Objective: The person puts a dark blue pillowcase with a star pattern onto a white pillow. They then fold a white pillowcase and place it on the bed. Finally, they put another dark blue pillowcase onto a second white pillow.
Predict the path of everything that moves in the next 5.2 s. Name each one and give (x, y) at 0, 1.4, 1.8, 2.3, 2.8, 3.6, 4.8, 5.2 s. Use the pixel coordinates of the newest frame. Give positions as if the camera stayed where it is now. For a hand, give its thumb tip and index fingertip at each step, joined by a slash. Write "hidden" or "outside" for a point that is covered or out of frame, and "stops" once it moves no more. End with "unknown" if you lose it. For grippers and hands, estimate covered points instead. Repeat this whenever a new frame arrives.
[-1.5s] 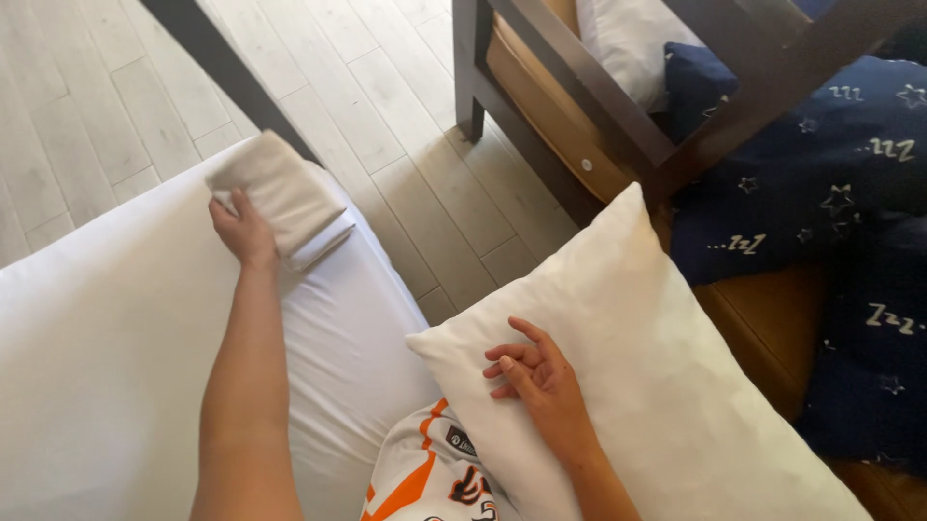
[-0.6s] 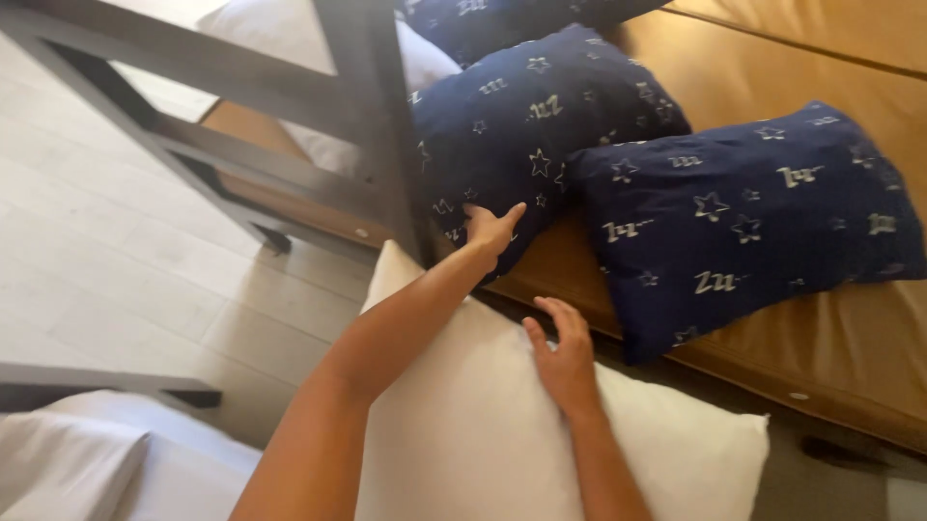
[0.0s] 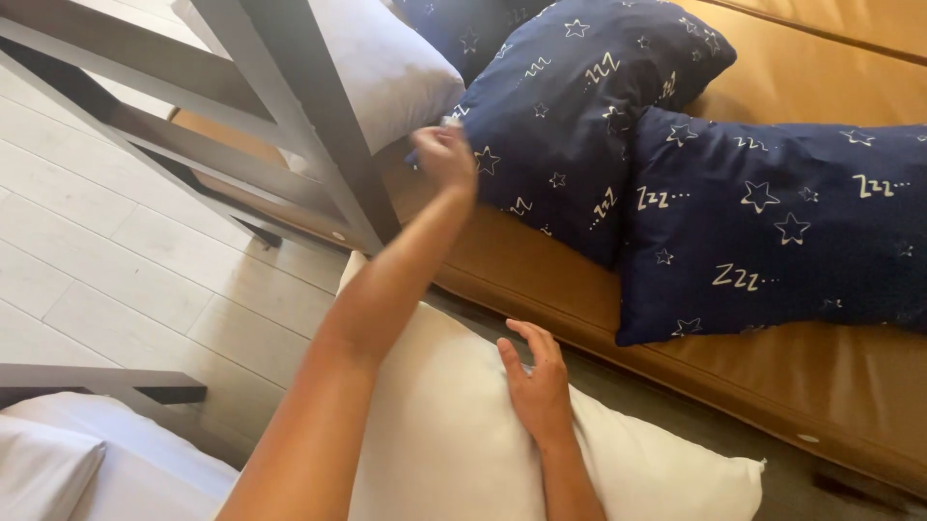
white zippered pillowcase: (362, 72) (471, 245) (450, 266) (458, 280) (492, 263) (483, 265) (482, 273) (484, 275)
left hand: (449, 117)/(445, 131) (517, 387)/(503, 412) (355, 471)/(336, 447) (289, 433)/(297, 444) (359, 460)/(388, 449) (384, 491)/(382, 500) (449, 476)/(461, 474) (391, 416)/(406, 462)
right hand: (501, 345)/(509, 325) (638, 340)/(674, 320) (702, 390)/(697, 374) (726, 400)/(726, 401) (506, 486)/(511, 478) (386, 513)/(379, 504) (484, 459)/(483, 448) (546, 436)/(550, 438)

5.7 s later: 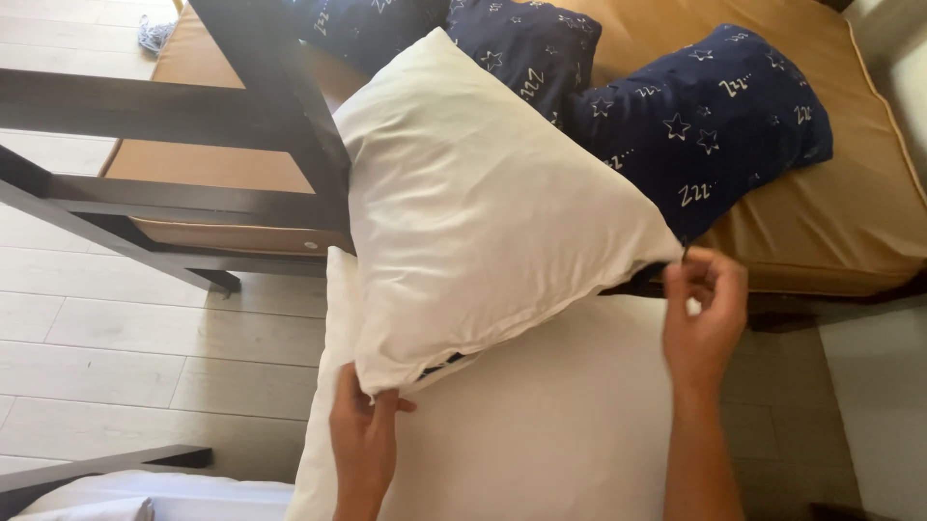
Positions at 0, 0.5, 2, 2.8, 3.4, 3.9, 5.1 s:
white zippered pillowcase: (485, 214) (481, 188) (459, 192) (463, 176) (467, 179) (468, 188) (458, 156)
navy star-patterned pillow: (452, 360) (457, 324) (485, 315) (538, 302) (539, 329) (546, 364) (530, 320)
left hand: (394, 385)/(387, 360) (384, 331)/(415, 317) (374, 377)/(386, 380) (431, 258)/(444, 276) (414, 279)/(402, 263) (558, 272)/(533, 254) (512, 135)/(498, 125)
right hand: (670, 265)/(689, 256) (447, 355)/(449, 292) (631, 173)/(609, 185) (471, 380)/(441, 336) (528, 366)/(505, 351) (470, 450)/(432, 430) (636, 326)/(659, 306)

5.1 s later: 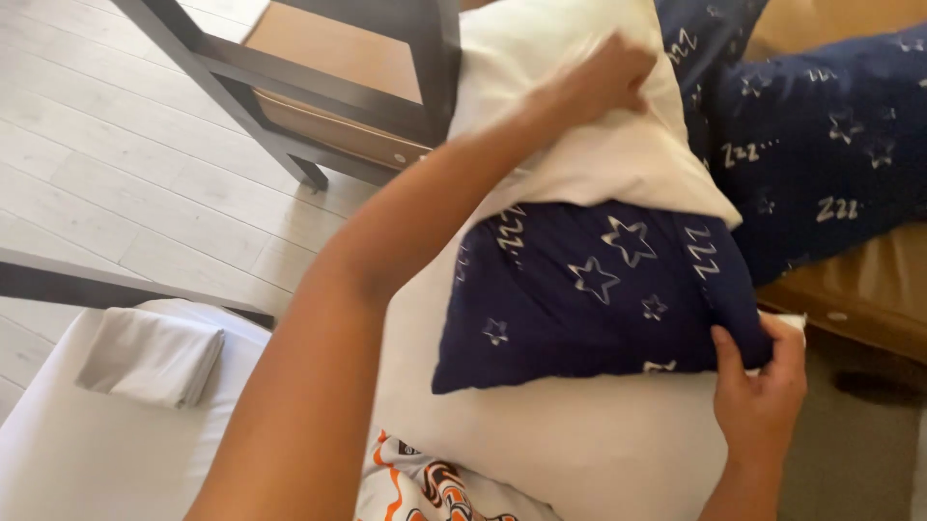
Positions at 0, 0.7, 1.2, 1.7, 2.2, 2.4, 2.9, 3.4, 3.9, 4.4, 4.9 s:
white zippered pillowcase: (579, 116) (590, 92) (598, 120) (580, 133) (748, 143) (718, 164) (629, 153) (621, 124) (633, 71) (579, 162) (597, 183)
navy star-patterned pillow: (601, 297) (670, 245) (590, 345) (572, 355) (735, 401) (772, 433) (675, 405) (612, 381) (622, 345) (624, 385) (662, 383)
left hand: (644, 106)/(633, 92) (492, 175)/(509, 197) (512, 139)/(500, 151) (592, 233)/(569, 206) (587, 240)/(578, 225) (618, 279)/(625, 220) (645, 275)/(615, 254) (672, 246)/(658, 195) (609, 141)/(612, 159) (611, 294)/(624, 246) (579, 135)/(589, 134)
right hand: (715, 336)/(750, 323) (635, 266)/(643, 239) (545, 459)/(534, 432) (686, 342)/(728, 305) (827, 356)/(868, 338) (660, 369)/(646, 363) (538, 404)/(536, 396) (472, 415)/(471, 401) (615, 412)/(625, 411) (502, 438)/(496, 431) (668, 452)/(655, 439)

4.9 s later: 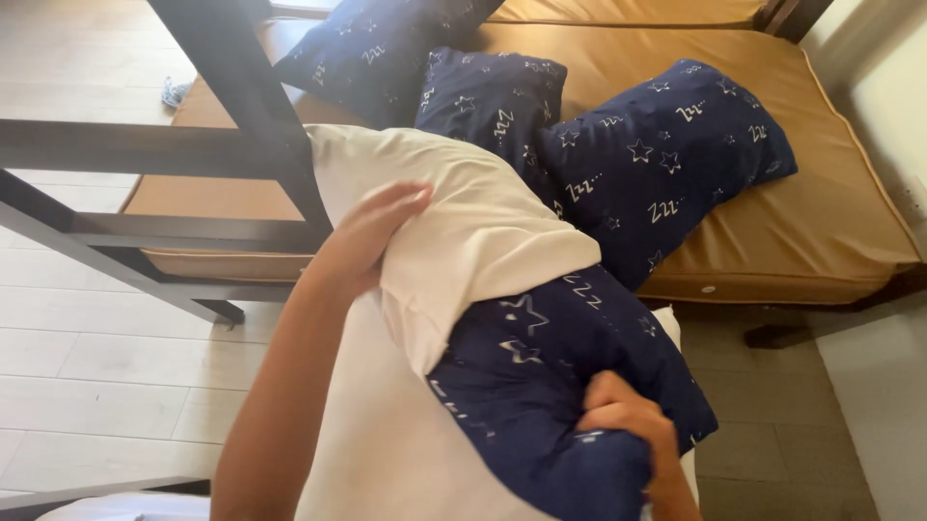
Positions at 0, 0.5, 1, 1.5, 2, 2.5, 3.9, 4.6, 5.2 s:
white zippered pillowcase: (456, 232) (452, 236) (457, 242) (443, 224) (546, 172) (421, 224) (435, 287) (447, 294) (449, 298)
navy star-patterned pillow: (565, 384) (638, 390) (547, 417) (540, 413) (643, 391) (602, 385) (658, 377) (675, 368) (653, 400)
left hand: (423, 200)/(436, 194) (407, 313)/(413, 283) (419, 286)/(411, 244) (492, 320)/(446, 259) (421, 249)/(428, 256) (378, 177)/(376, 168) (468, 374)/(466, 353) (408, 376)/(400, 362) (466, 319)/(423, 290)
right hand: (588, 443)/(577, 437) (739, 419)/(726, 417) outside (577, 340)/(594, 312) (665, 407)/(630, 392) (520, 446)/(513, 418) (525, 419)/(555, 391) (602, 421)/(602, 400) (565, 503)/(573, 487)

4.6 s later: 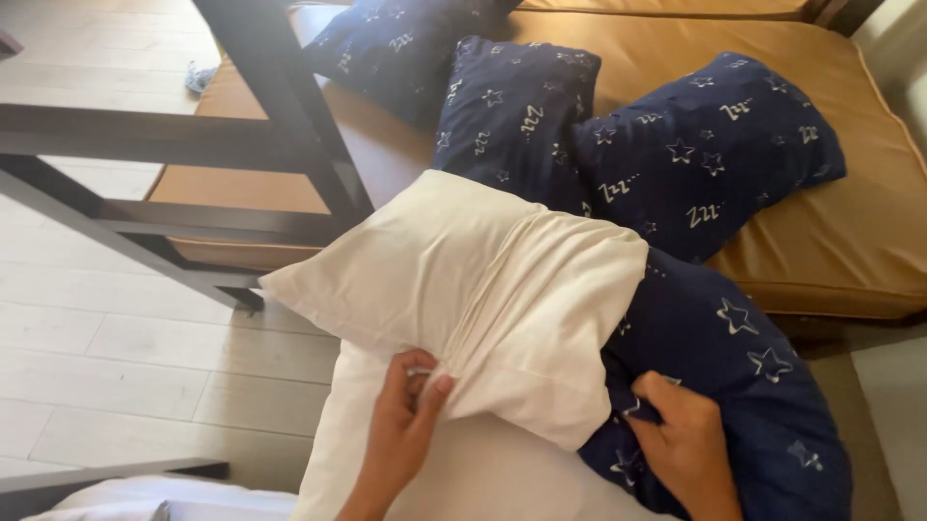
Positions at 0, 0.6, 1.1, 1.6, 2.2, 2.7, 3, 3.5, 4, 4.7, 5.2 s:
white zippered pillowcase: (478, 297) (481, 301) (470, 299) (440, 327) (474, 312) (469, 297) (459, 286) (443, 291) (483, 266) (484, 290) (461, 301)
navy star-patterned pillow: (710, 384) (682, 414) (671, 421) (673, 441) (656, 421) (669, 390) (650, 421) (641, 403) (630, 392) (698, 406) (706, 380)
left hand: (437, 377)/(429, 363) (498, 323)/(455, 292) (476, 361)/(442, 333) (536, 236)/(545, 194) (372, 376)/(371, 377) (394, 346)/(402, 365) (295, 285)/(322, 305) (350, 325)/(366, 341) (374, 341)/(369, 333) (524, 360)/(499, 327) (438, 374)/(447, 357)
right hand: (630, 433)/(632, 412) (587, 514)/(595, 497) (653, 264)/(658, 246) (566, 386)/(602, 306) (670, 312)/(680, 291) (546, 477)/(565, 432) outside/(573, 520) (665, 254)/(664, 255) (672, 251)/(679, 244) (522, 472)/(519, 474) (615, 447)/(627, 425)

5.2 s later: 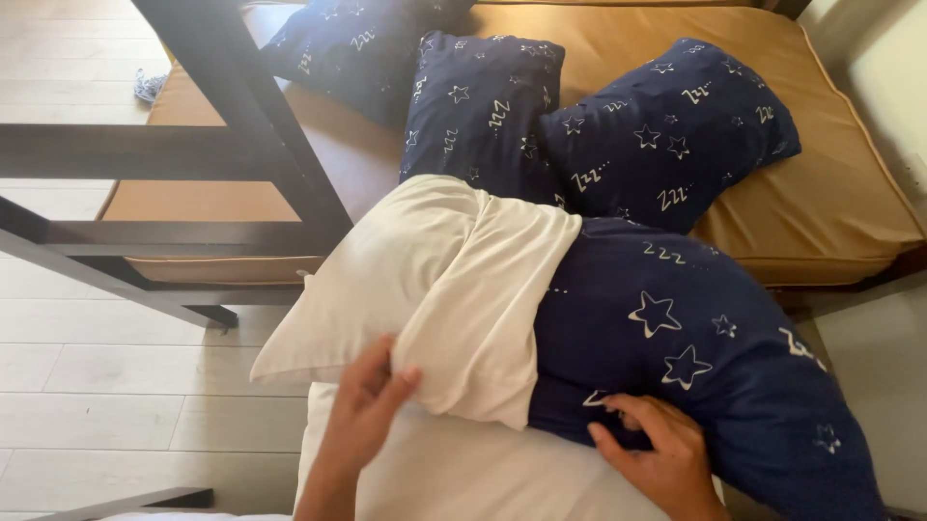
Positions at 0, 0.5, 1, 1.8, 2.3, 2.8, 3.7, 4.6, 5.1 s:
white zippered pillowcase: (435, 297) (434, 293) (449, 298) (460, 285) (438, 323) (408, 343) (478, 139) (459, 305) (444, 323)
navy star-patterned pillow: (681, 355) (667, 366) (676, 354) (666, 365) (658, 362) (659, 399) (885, 204) (678, 304) (661, 296)
left hand: (416, 373)/(424, 355) (411, 362)/(417, 299) (400, 301)/(390, 249) (348, 284)/(309, 276) (434, 357)/(384, 315) (289, 317)/(280, 298) outside (408, 366)/(396, 357) (352, 440)/(357, 428)
right hand: (599, 429)/(609, 406) (515, 396)/(525, 369) (552, 389)/(543, 355) (528, 443)/(524, 419) (618, 435)/(611, 364) (511, 374)/(558, 252) (700, 275)/(774, 218) (548, 403)/(546, 385) (570, 405)/(581, 398)

